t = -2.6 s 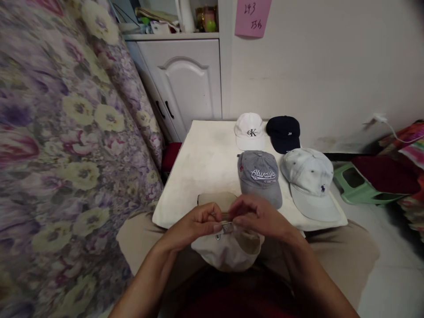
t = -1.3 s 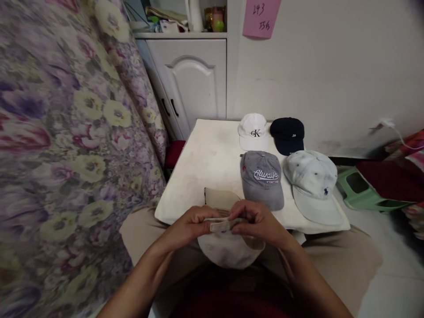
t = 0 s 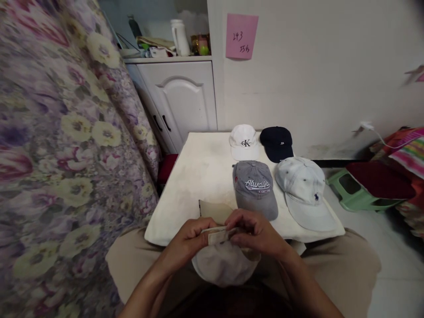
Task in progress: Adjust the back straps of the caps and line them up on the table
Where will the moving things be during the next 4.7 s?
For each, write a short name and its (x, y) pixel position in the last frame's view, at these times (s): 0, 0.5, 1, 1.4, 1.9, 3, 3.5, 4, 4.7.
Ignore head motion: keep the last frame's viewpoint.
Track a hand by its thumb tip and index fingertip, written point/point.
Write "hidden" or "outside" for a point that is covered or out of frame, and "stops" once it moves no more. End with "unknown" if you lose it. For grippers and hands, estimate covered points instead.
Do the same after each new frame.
beige baseball cap: (224, 251) (225, 251) (225, 252) (225, 252) (223, 253) (211, 236) (197, 217) (209, 235) (207, 242)
left hand: (221, 232)/(215, 244) (221, 233)/(216, 245) (221, 234)/(216, 246) (218, 235)/(211, 246) (216, 235)/(211, 247) (199, 204)/(198, 212) (186, 192)/(189, 202) (208, 217)/(207, 230) (213, 222)/(210, 234)
right hand: (231, 243)/(228, 231) (230, 243)/(229, 232) (230, 242)/(229, 233) (232, 237)/(230, 228) (229, 240)/(229, 230) (225, 229)/(219, 210) (230, 214)/(229, 203) (241, 220)/(229, 214) (213, 239)/(217, 234)

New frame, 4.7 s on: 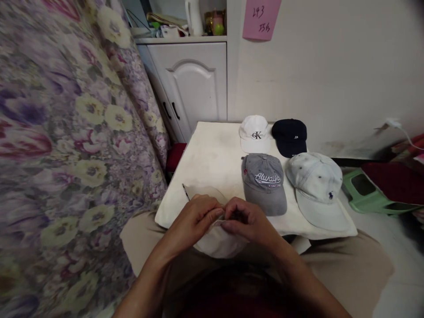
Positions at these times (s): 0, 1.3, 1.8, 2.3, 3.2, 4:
right hand: (223, 227)/(227, 223) (229, 224)/(232, 227) (231, 223)/(237, 225) (231, 223)/(236, 225) (232, 216)/(229, 220) (228, 218)/(231, 218)

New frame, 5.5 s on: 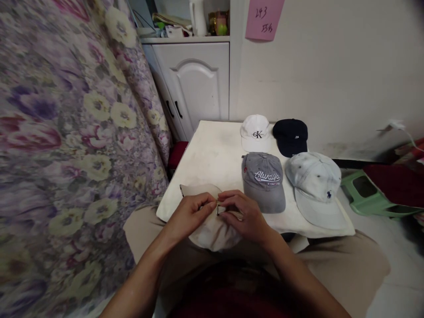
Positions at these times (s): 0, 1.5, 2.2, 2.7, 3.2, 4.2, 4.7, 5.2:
left hand: (218, 203)/(215, 213) (220, 205)/(216, 214) (220, 205)/(215, 213) (224, 202)/(220, 210) (232, 200)/(228, 209) stops
right hand: (223, 215)/(221, 209) (224, 216)/(223, 210) (222, 218)/(222, 212) (227, 213)/(227, 210) (234, 213)/(235, 208) (234, 214)/(231, 205) (231, 213)/(231, 207) (232, 211)/(233, 207)

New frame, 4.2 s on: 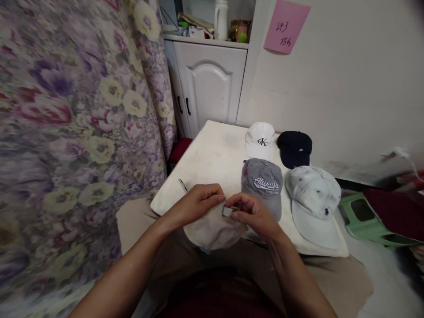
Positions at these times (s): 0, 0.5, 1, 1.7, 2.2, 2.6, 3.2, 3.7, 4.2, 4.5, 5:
beige baseball cap: (212, 223) (213, 224) (214, 224) (213, 223) (222, 228) stops
left hand: (226, 197)/(222, 207) (227, 198)/(223, 208) (229, 198)/(224, 208) (227, 197)/(223, 207) (231, 212)/(233, 200) (230, 220)/(232, 204) (228, 221)/(230, 211) stops

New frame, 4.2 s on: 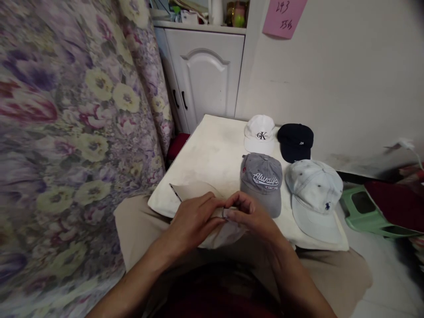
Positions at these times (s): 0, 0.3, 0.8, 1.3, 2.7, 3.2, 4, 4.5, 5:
beige baseball cap: (216, 227) (216, 227) (217, 228) (217, 227) (215, 224) (212, 224) (210, 222) (212, 219) (212, 219)
left hand: (224, 218)/(226, 209) (225, 219)/(226, 209) (226, 219)/(226, 209) (226, 218)/(225, 209) (227, 216)/(228, 206) (224, 212)/(220, 218) (222, 210)/(217, 214) (225, 214)/(223, 216) (226, 215)/(222, 216)

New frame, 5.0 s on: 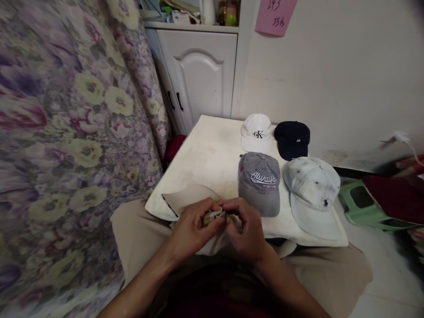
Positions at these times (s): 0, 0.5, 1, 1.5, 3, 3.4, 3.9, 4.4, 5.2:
left hand: (224, 217)/(220, 218) (225, 219)/(220, 221) (220, 222)/(219, 223) (220, 227)/(223, 227) (225, 220)/(229, 221) (222, 220)/(227, 221) (221, 222)/(226, 226) (221, 210)/(210, 226) (220, 200)/(209, 215)
right hand: (228, 221)/(224, 212) (236, 211)/(228, 204) (233, 221)/(227, 213) (233, 222)/(227, 214) (230, 218)/(226, 216) (228, 218)/(225, 214) (227, 221)/(225, 215) (228, 219)/(224, 212) (227, 213)/(225, 208)

